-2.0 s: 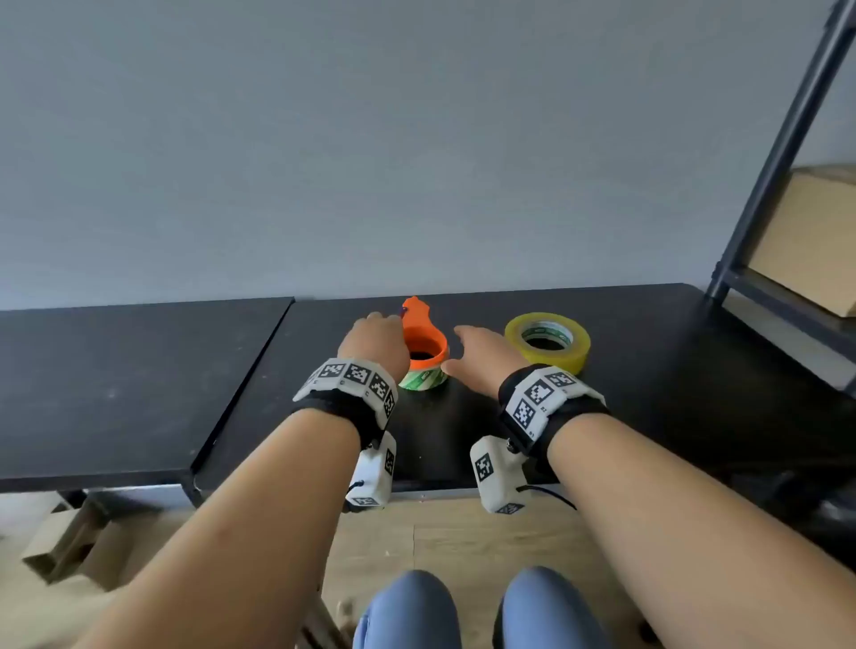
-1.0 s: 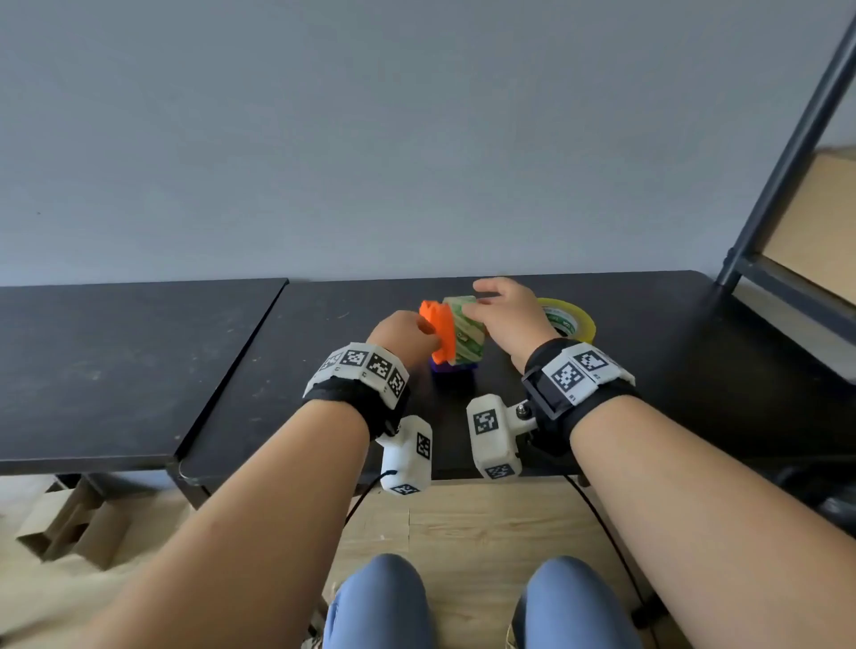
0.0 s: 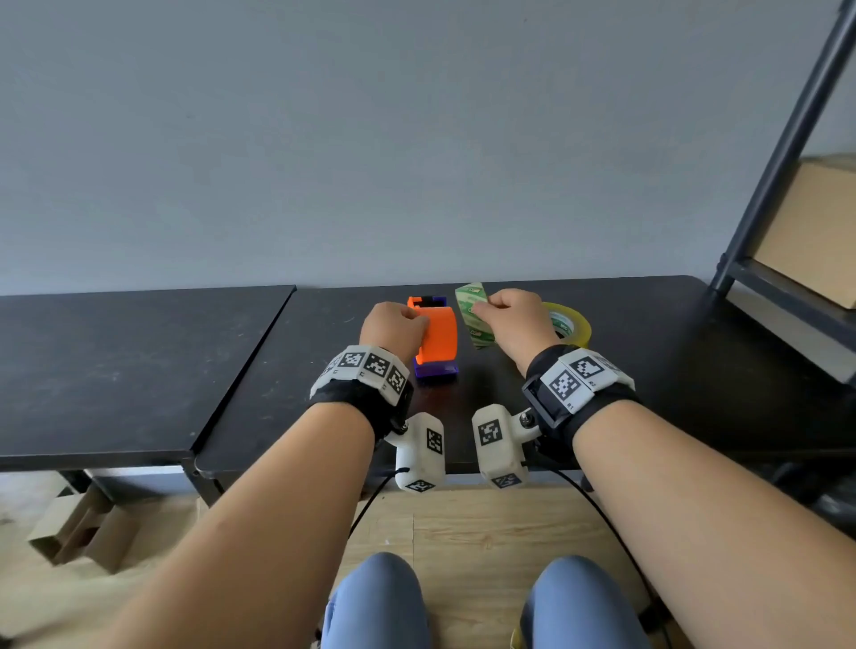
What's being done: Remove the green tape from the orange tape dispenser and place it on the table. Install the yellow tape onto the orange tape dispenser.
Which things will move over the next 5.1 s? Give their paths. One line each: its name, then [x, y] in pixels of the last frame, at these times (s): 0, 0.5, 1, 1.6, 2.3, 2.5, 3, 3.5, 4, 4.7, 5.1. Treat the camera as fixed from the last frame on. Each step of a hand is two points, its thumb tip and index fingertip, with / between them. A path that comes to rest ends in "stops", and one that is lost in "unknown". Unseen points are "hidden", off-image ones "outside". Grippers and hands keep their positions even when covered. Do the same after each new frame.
orange and purple tape dispenser: [435, 337] [453, 342] [445, 341] [445, 341] [448, 344] [448, 343] [441, 332] [434, 345] [427, 342] stops
green patterned tape roll: [475, 314] [513, 282] [622, 323] [622, 355] [659, 351] stops
left hand: [421, 322]/[431, 333] [433, 314]/[422, 305] [526, 326]/[529, 300] [551, 330]/[558, 305] [422, 322]/[425, 311] [417, 328]/[423, 309] [418, 350]/[417, 331] [417, 348]/[411, 347] [383, 347]/[390, 341] [511, 318]/[507, 318] unknown
right hand: [476, 301]/[482, 319] [533, 294]/[521, 283] [647, 336]/[628, 332] [654, 334]/[632, 322] [504, 343]/[503, 330] [488, 349]/[485, 352] [480, 338]/[467, 341] [453, 337]/[459, 326] [478, 329]/[475, 319] [582, 325]/[583, 308] [574, 332]/[581, 323]

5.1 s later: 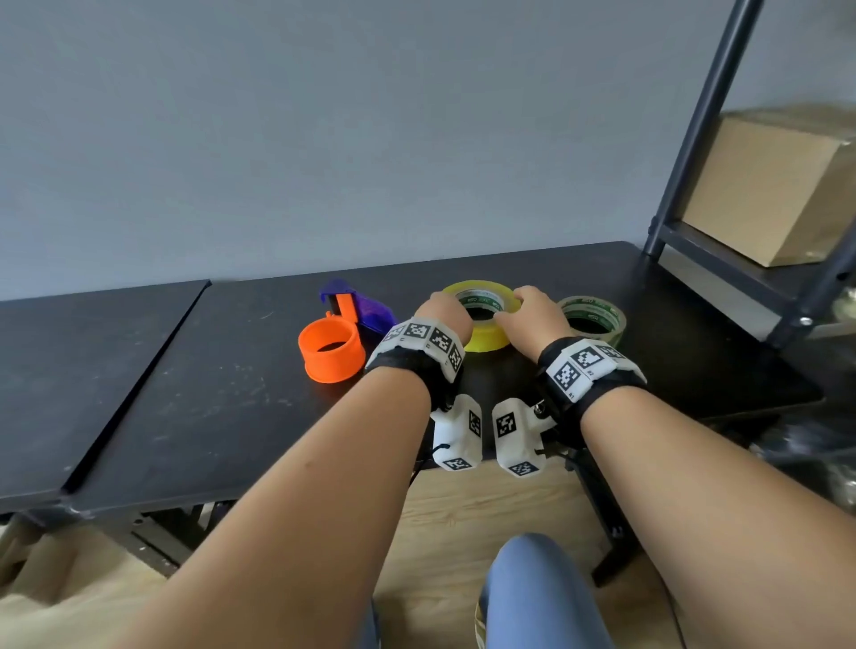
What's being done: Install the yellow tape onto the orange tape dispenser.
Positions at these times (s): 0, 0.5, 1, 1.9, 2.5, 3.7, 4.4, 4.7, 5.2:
orange and purple tape dispenser: [341, 335] [341, 335] [341, 335] [341, 335] [328, 324] [371, 338] [356, 308] [354, 310] [358, 327]
yellow tape roll: [480, 313] [458, 270] [344, 282] [345, 346] [336, 347] [391, 315] stops
right hand: [501, 312]/[510, 300] [480, 272]/[491, 247] [351, 293]/[364, 259] [344, 344]/[349, 331] [319, 373]/[316, 349] [382, 292]/[385, 313] [377, 282]/[378, 303] [383, 289]/[385, 299] [379, 317]/[384, 321]

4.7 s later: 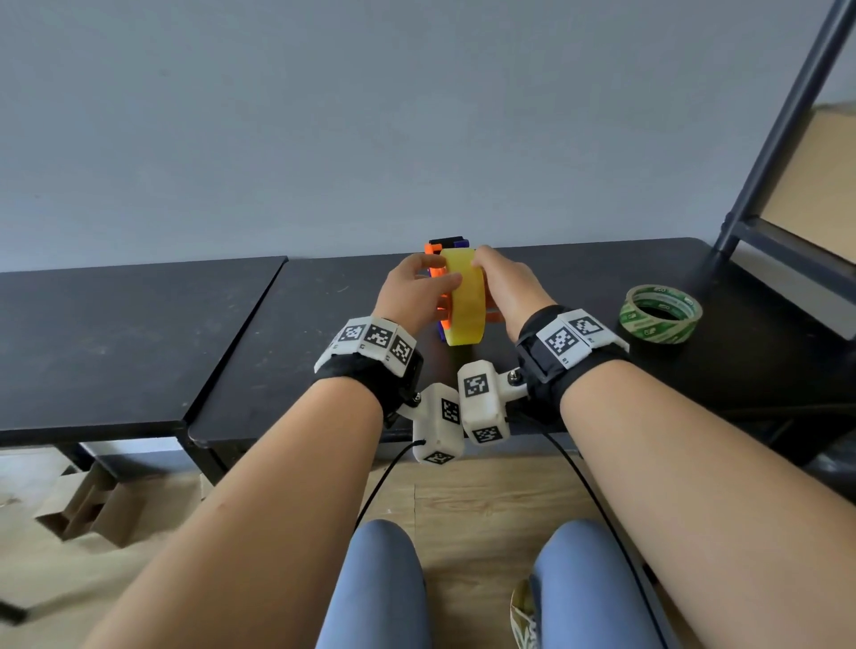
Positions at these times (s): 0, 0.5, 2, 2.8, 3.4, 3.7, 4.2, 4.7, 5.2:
orange and purple tape dispenser: [440, 281] [444, 298] [450, 314] stops
left hand: [460, 279]/[449, 265] [455, 264]/[445, 255] [459, 287]/[461, 276] [451, 285]/[465, 274] [455, 255]/[445, 254] [453, 267]/[448, 257] [458, 268]/[444, 254] [457, 253]/[455, 262] [464, 263]/[437, 248]
right hand: [472, 261]/[471, 272] [469, 285]/[466, 294] [474, 296]/[468, 295] [463, 279]/[456, 289] [472, 294]/[464, 295] [468, 295]/[462, 298] [472, 292]/[465, 297] [473, 299]/[467, 297] [472, 302]/[472, 303]

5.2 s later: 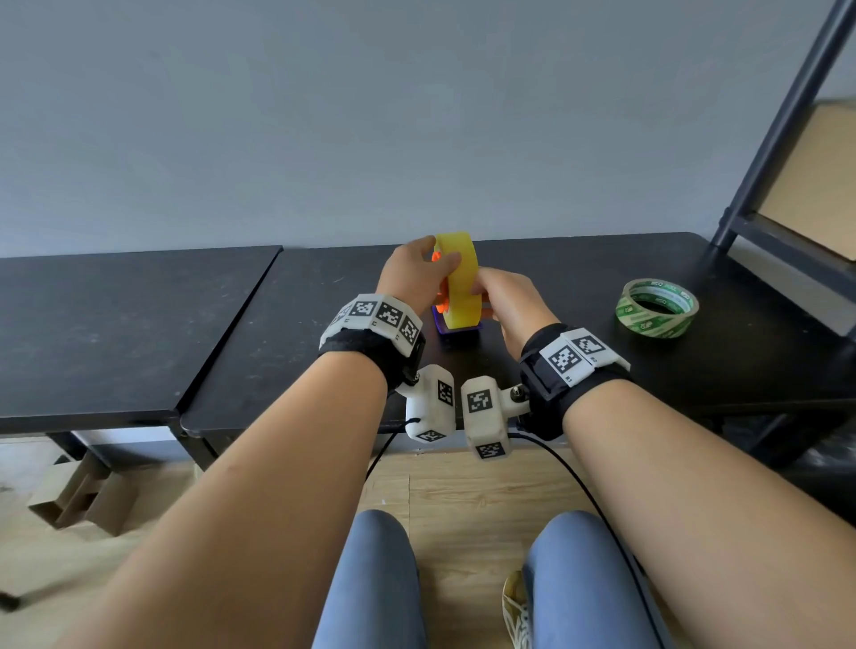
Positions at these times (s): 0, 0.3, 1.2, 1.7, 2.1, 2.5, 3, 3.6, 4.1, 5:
left hand: [461, 254]/[434, 238] [456, 241]/[435, 236] [449, 256]/[440, 250] [449, 245]/[441, 250] [454, 264]/[439, 248] [452, 244]/[440, 249] [452, 272]/[437, 251] [455, 249]/[441, 248] [449, 276]/[435, 252] [453, 246]/[451, 258]
right hand: [468, 293]/[469, 294] [467, 290]/[460, 292] [466, 286]/[459, 289] [472, 314]/[450, 291] [467, 288]/[460, 289] [471, 317]/[449, 297] [465, 288]/[457, 290] [475, 313]/[449, 286] [461, 281]/[456, 288] [469, 305]/[447, 283]

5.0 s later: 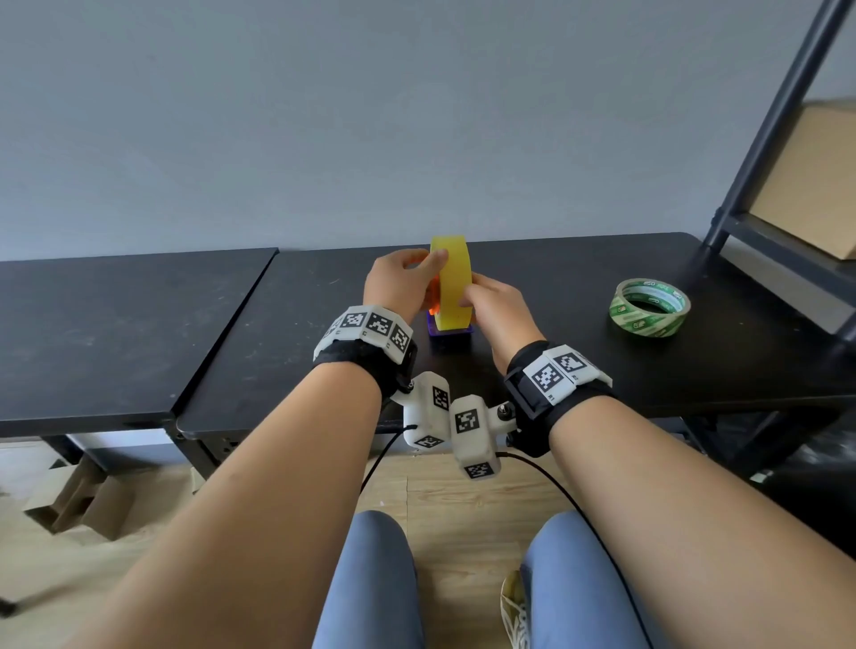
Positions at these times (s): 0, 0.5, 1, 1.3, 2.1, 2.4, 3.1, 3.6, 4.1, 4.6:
left hand: [447, 248]/[445, 260] [446, 268]/[426, 253] [444, 252]/[444, 270] [444, 254]/[442, 264] [445, 248]/[442, 272] [442, 246]/[441, 270] [441, 242]/[436, 280] [425, 247]/[437, 279] [452, 318]/[447, 289] [455, 307]/[448, 291]
right hand: [462, 305]/[441, 284] [461, 283]/[456, 287] [463, 310]/[440, 283] [456, 292]/[449, 288] [460, 302]/[440, 280] [458, 300]/[440, 278] [465, 293]/[460, 265] [465, 287]/[463, 261] [454, 278]/[459, 267] [457, 267]/[457, 254]

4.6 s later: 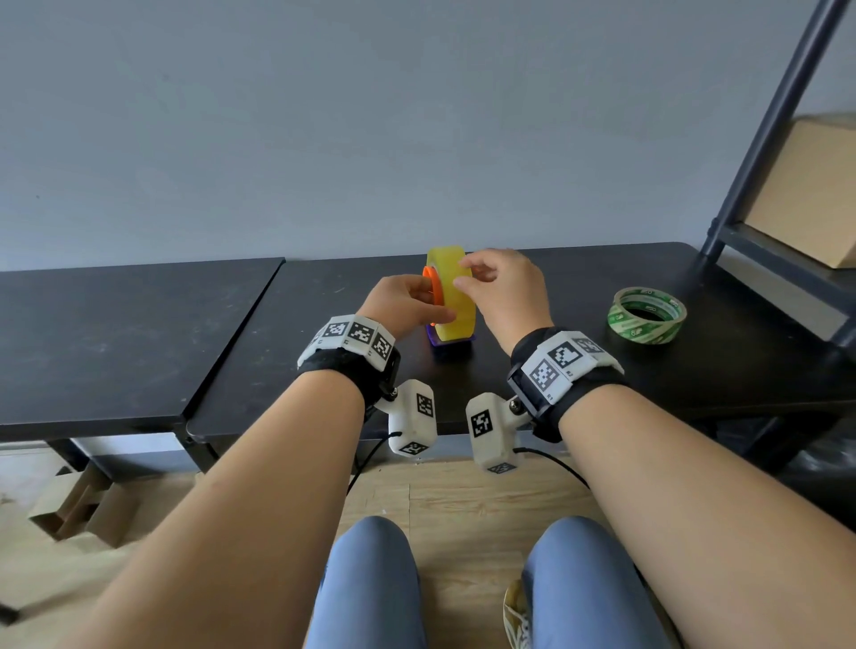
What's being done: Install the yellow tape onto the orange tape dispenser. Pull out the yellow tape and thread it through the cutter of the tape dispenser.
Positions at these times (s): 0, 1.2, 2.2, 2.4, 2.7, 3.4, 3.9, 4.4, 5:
orange and purple tape dispenser: [436, 305] [443, 299] [437, 312] [437, 312] [438, 311] [432, 309] [435, 298] [430, 305] [450, 263]
left hand: [456, 315]/[450, 299] [459, 321]/[453, 297] [443, 288]/[451, 282] [435, 292]/[439, 287] [435, 292]/[445, 283] [461, 298]/[462, 292] [463, 311]/[465, 291] [458, 298]/[460, 292] [452, 330]/[460, 298]
right hand: [458, 275]/[458, 263] [493, 243]/[487, 245] [484, 246]/[475, 247] [479, 239]/[470, 267] [466, 252]/[464, 256] [480, 255]/[479, 261] [505, 267]/[497, 266] [478, 251]/[477, 253] [482, 248]/[481, 249]

